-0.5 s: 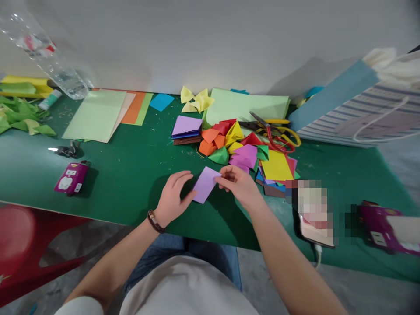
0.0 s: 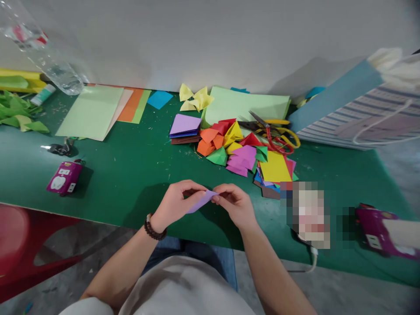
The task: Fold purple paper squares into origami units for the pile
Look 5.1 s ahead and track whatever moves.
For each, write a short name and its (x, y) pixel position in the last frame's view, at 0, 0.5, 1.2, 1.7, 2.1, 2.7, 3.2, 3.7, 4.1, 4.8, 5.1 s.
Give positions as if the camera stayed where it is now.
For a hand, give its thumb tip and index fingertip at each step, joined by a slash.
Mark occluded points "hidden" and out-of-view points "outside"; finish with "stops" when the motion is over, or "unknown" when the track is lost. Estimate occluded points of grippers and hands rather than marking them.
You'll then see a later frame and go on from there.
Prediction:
light purple paper square: (202, 200) (198, 187) (199, 194) (215, 210) (214, 217) (199, 199) (201, 198) (199, 195) stops
left hand: (205, 193)/(209, 194) (162, 161)/(167, 158) (194, 190)/(194, 176) (193, 207)/(202, 195) (190, 209)/(199, 199) (185, 199)/(191, 203) (188, 206)/(196, 200) (194, 211)/(198, 209) (191, 212)/(202, 206) stops
right hand: (213, 198)/(217, 194) (218, 193)/(224, 193) (212, 194)/(214, 188) (228, 210)/(229, 214) (226, 216)/(227, 220) (214, 206)/(213, 190) (215, 210)/(207, 211) (211, 206)/(209, 207) (208, 199)/(210, 203) (204, 197)/(209, 201) (205, 196)/(209, 201)

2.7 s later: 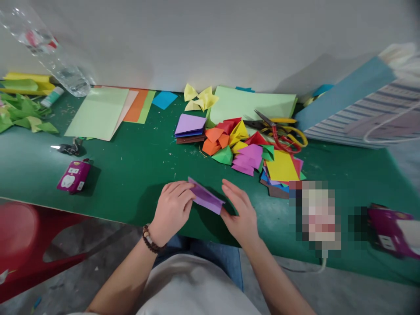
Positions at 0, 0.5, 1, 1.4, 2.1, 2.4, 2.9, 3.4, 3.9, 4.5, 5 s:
left hand: (191, 197)/(197, 201) (194, 204)/(202, 199) (200, 209)/(204, 207) (197, 210)/(207, 205) (198, 210)/(208, 208) (198, 209)/(208, 208) (197, 210)/(207, 208) (198, 208)/(204, 208) (199, 208)/(205, 205) (199, 208)/(206, 203) (199, 210)/(208, 203)
right hand: (220, 204)/(219, 188) (221, 209)/(213, 209) (216, 205)/(215, 205) (213, 198)/(215, 201) (210, 196)/(214, 200) (210, 194)/(214, 200) (210, 193)/(215, 200) (214, 202)/(212, 201) (212, 204)/(211, 209) (206, 208)/(205, 214) (226, 214)/(223, 213)

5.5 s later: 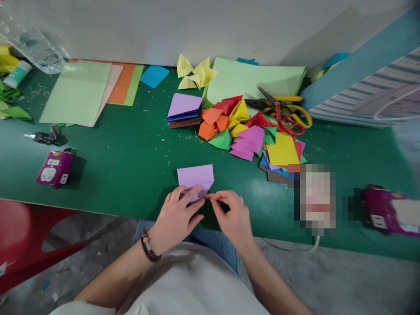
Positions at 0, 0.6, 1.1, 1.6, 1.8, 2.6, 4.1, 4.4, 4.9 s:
left hand: (202, 215)/(206, 202) (199, 213)/(206, 201) (199, 212)/(202, 188) (197, 210)/(200, 185) (196, 209)/(200, 187) (196, 210)/(197, 192) (192, 220)/(199, 203) stops
right hand: (214, 199)/(214, 200) (220, 186)/(219, 187) (214, 182)/(213, 183) (203, 199)/(203, 204) (203, 203)/(202, 206) (215, 199)/(209, 199) (204, 189)/(206, 193) stops

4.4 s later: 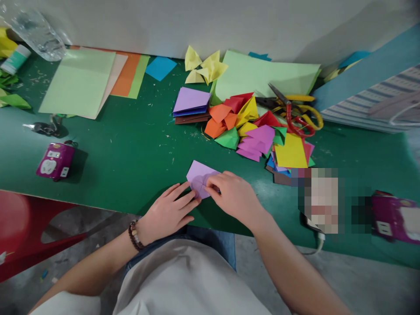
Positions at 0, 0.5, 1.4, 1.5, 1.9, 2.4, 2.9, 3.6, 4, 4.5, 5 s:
left hand: (194, 219)/(201, 201) (194, 220)/(200, 201) (203, 215)/(205, 196) (203, 214)/(205, 194) (200, 205)/(204, 196) (200, 203)/(205, 192) (201, 214)/(206, 199) (205, 217)/(208, 198) (204, 216)/(208, 199) (203, 215)/(208, 199) (204, 215)/(210, 190)
right hand: (208, 187)/(211, 191) (209, 185)/(210, 191) (209, 178)/(210, 183) (208, 178)/(211, 182) (211, 182)/(210, 178) (209, 190)/(209, 198) (225, 194)/(224, 192) (216, 186)/(218, 189) (223, 174)/(223, 175) (216, 177)/(217, 183) (213, 187)/(211, 189)

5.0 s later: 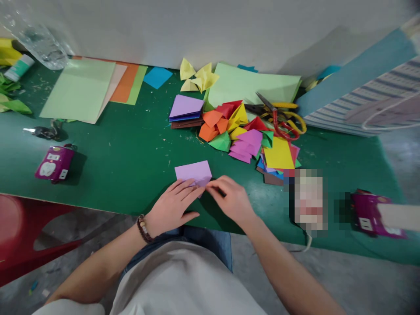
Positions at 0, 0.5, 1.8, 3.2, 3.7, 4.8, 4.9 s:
left hand: (199, 215)/(204, 190) (191, 200)/(195, 199) (186, 202)/(191, 191) (187, 202)/(195, 189) stops
right hand: (208, 188)/(205, 189) (221, 174)/(211, 167) (203, 184)/(202, 184) (196, 175)/(202, 176) (207, 174)/(204, 175) (223, 180)/(222, 180) (226, 178)/(224, 178)

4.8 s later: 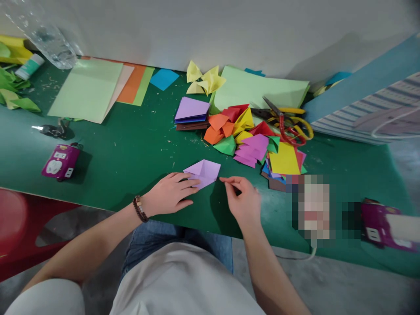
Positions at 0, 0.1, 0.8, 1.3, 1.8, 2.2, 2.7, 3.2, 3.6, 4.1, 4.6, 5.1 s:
light purple paper square: (202, 174) (201, 174) (202, 174) (201, 174) (202, 175) (201, 175) (201, 185) (200, 186) (195, 184) stops
left hand: (192, 202)/(198, 192) (192, 203)/(198, 192) (190, 203)/(199, 183) (191, 203)/(200, 189) (191, 204)/(197, 194) (190, 205)/(197, 194) (187, 193)/(191, 193) (188, 194)/(197, 189) (191, 208)/(194, 199) stops
right hand: (227, 184)/(225, 184) (230, 182)/(228, 182) (200, 188)/(201, 194) (209, 193)/(208, 191) (213, 186)/(212, 187) (222, 181)/(221, 178) (226, 185)/(215, 178) (215, 196)/(204, 195) (204, 193)/(205, 192) (198, 186)/(205, 189) stops

